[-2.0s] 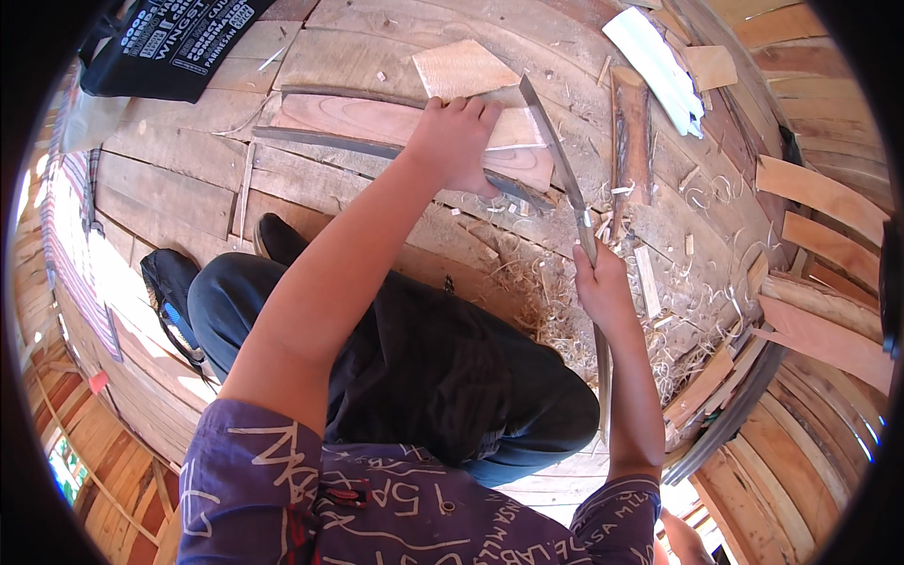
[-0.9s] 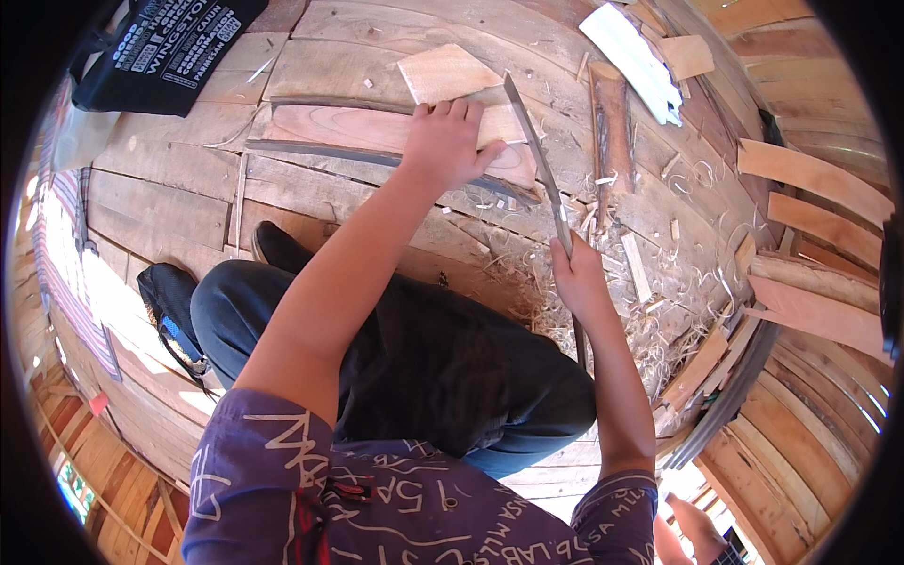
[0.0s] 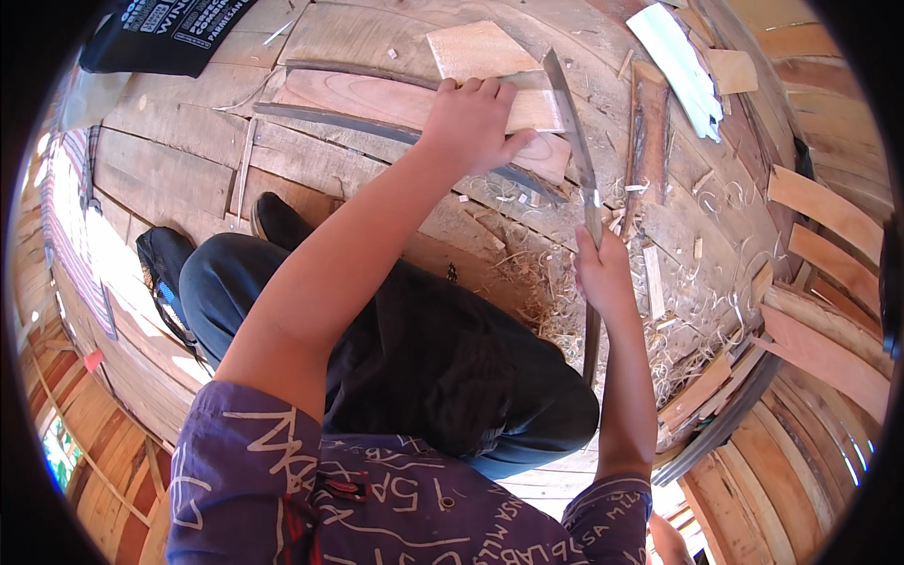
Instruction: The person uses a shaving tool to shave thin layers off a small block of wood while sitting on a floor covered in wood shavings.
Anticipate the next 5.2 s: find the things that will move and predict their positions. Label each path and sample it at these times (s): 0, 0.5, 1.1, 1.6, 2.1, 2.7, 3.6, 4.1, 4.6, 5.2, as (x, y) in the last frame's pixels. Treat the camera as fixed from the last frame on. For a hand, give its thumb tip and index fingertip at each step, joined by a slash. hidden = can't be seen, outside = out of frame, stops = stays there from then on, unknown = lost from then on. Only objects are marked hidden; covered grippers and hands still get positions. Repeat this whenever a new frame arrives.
long-handled hand saw: (590, 195) (597, 188) (589, 187) (588, 186) (590, 176) (595, 191) (589, 172) (594, 186) (605, 245) (605, 243)
right hand: (578, 230)/(582, 248) (583, 220)/(587, 240) (576, 221)/(576, 231) (576, 219)/(574, 228) (576, 212)/(576, 228) (581, 225)/(580, 244) (577, 207)/(576, 228) (577, 216)/(580, 236) (587, 270)/(592, 291) (589, 265)/(591, 288)

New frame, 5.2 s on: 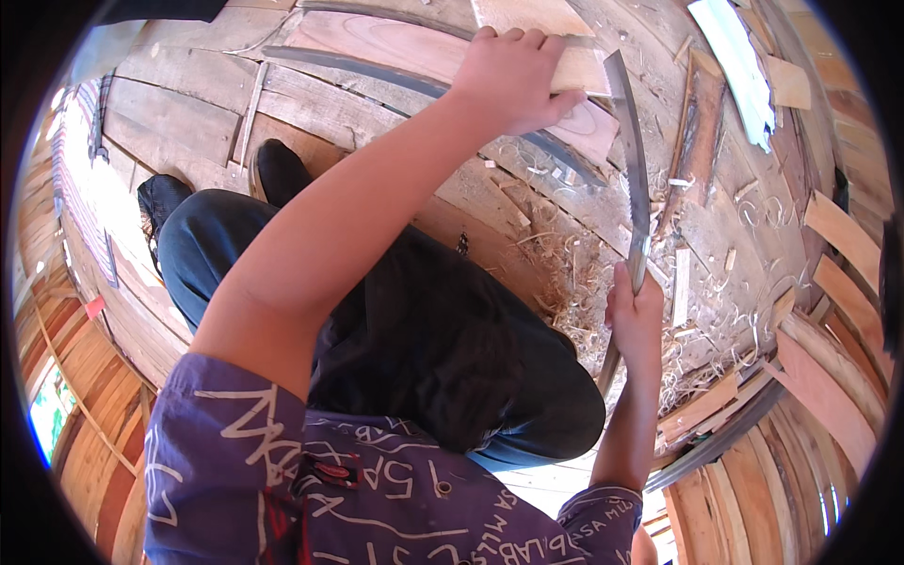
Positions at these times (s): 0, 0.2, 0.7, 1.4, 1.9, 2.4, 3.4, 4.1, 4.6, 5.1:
long-handled hand saw: (640, 239) (632, 224) (644, 244) (642, 251) (635, 180) (631, 156) (636, 251) (631, 158) (631, 166) (639, 216)
right hand: (620, 260)/(618, 285) (611, 249)/(612, 275) (620, 264)/(617, 285) (621, 271)/(619, 294) (617, 217)/(616, 239) (611, 186)/(613, 217) (616, 271)/(612, 293) (612, 194)/(614, 222) (612, 200)/(611, 228) (616, 243)/(615, 270)

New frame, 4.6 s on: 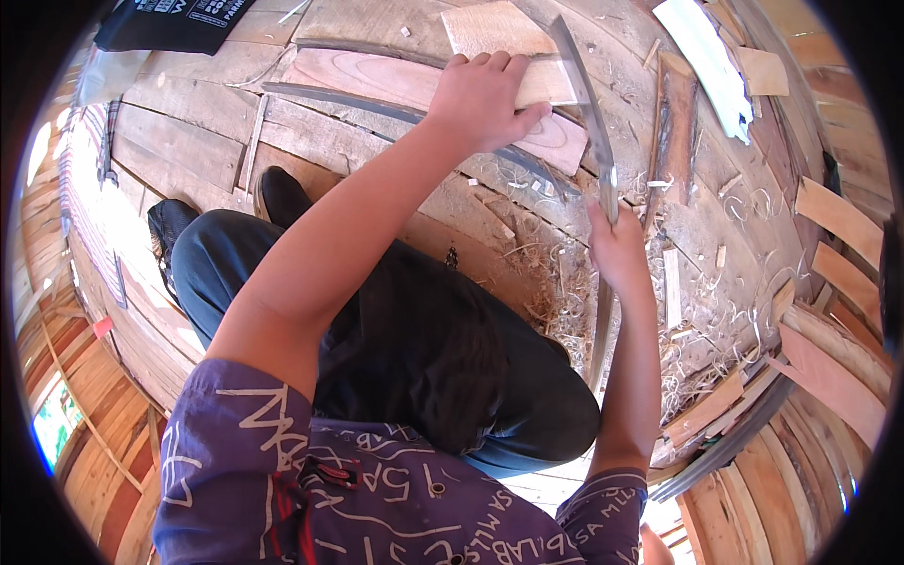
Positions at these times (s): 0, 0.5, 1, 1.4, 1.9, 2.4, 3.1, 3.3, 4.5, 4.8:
long-handled hand saw: (607, 171) (619, 218) (625, 250) (603, 147) (614, 188) (665, 303) (763, 341) (764, 312) (563, 141) (564, 158)
small pale wood block: (538, 82) (536, 78) (541, 88) (542, 83) (544, 80) (539, 80) (540, 68) (529, 41) (453, 82) (457, 76)
long wooden box with dark sides: (418, 88) (418, 88) (418, 88) (418, 88) (418, 88) (418, 88) (418, 88) (418, 88) (479, 82) (478, 79)
left hand: (542, 105)/(520, 60) (540, 104)/(519, 59) (540, 105)/(520, 59) (546, 111)/(524, 64) (544, 101)/(520, 60) (541, 100)/(518, 58) (541, 95)/(526, 37) (524, 77)/(502, 11) (443, 122)/(435, 57) (456, 113)/(451, 49)
right hand: (591, 205)/(594, 232) (599, 247)/(601, 274) (603, 263)/(606, 292) (591, 183)/(593, 214) (596, 218)/(599, 245) (639, 334)/(644, 347) (691, 338)/(680, 342) (683, 303)/(673, 322) (551, 168)/(568, 160) (554, 181)/(560, 184)

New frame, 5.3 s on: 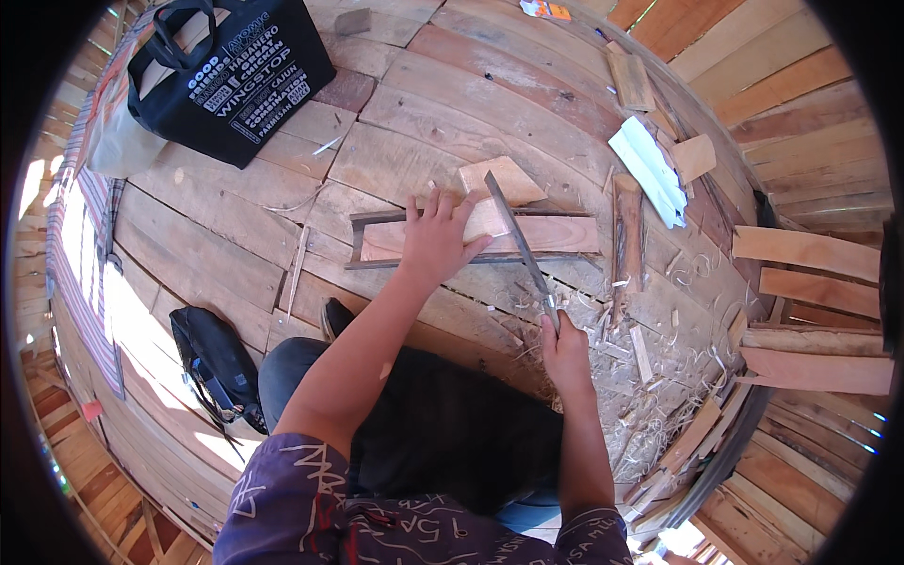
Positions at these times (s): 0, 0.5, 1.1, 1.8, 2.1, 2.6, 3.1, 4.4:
long-handled hand saw: (545, 297) (545, 290) (551, 273) (540, 270) (539, 270) (531, 256) stops
right hand: (546, 317)/(551, 321) (543, 309)/(549, 315) (547, 294)/(553, 297) (536, 292)/(543, 292) (536, 292)/(543, 292) (529, 280)/(538, 284) (536, 281)/(543, 287) (531, 279)/(535, 280)

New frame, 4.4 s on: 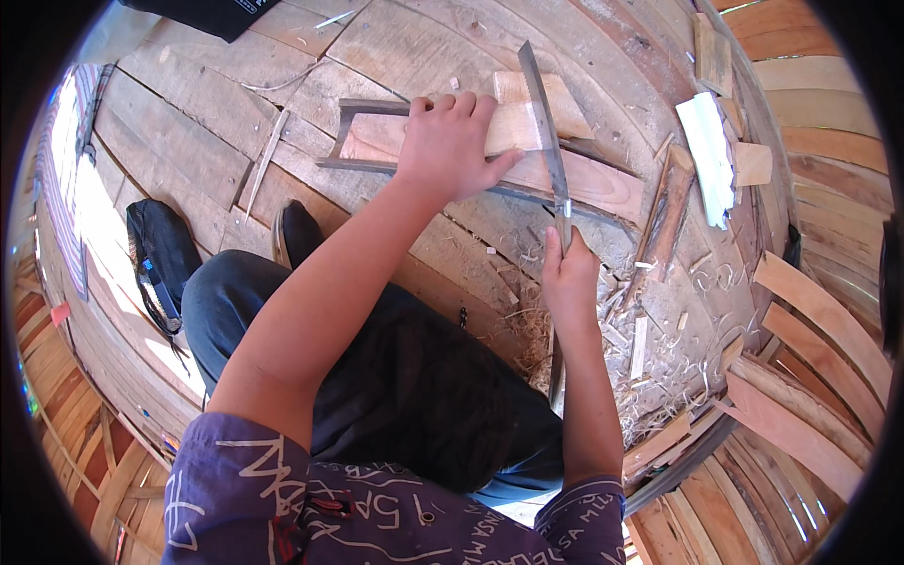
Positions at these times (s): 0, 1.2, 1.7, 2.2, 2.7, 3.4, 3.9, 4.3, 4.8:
long-handled hand saw: (562, 205) (572, 205) (572, 206) (573, 218) (572, 209) (556, 207) (583, 217) (578, 242) (572, 220)
right hand: (550, 229)/(553, 231) (558, 229)/(561, 237) (559, 236)/(562, 242) (559, 245)/(562, 249) (559, 238)/(562, 244) (546, 240)/(550, 245) (569, 240)/(572, 247) (567, 265)/(569, 269) (560, 250)/(564, 256)

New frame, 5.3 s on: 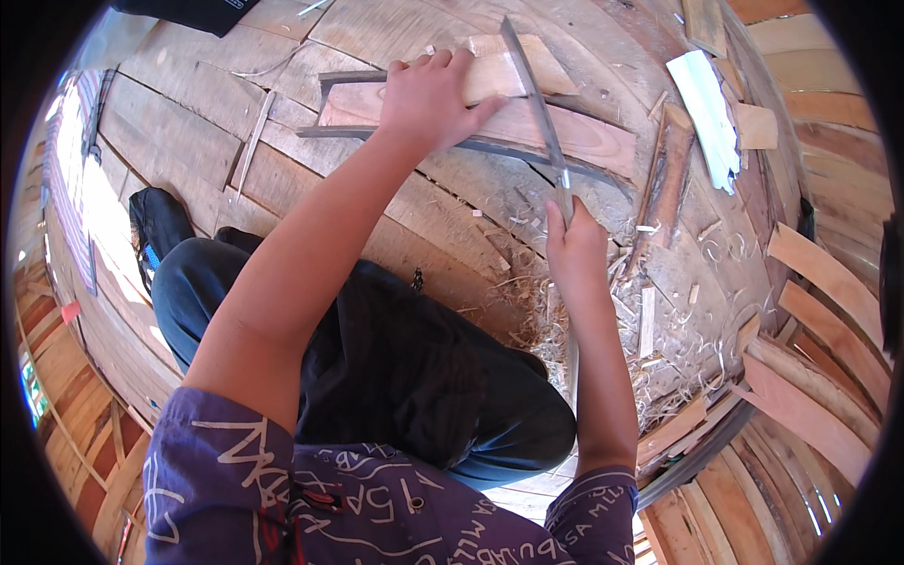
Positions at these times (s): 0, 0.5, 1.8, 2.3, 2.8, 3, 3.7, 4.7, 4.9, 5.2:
long-handled hand saw: (562, 177) (564, 173) (568, 203) (570, 217) (576, 234) (565, 174) (565, 173) (574, 217) (564, 162) (578, 241)
right hand: (552, 207)/(557, 211) (551, 204)/(558, 209) (551, 225)/(559, 232) (555, 239)/(560, 245) (558, 254)/(563, 261) (552, 200)/(557, 207) (552, 199)/(558, 207) (557, 240)/(563, 247) (550, 196)/(557, 209) (558, 260)/(564, 271)

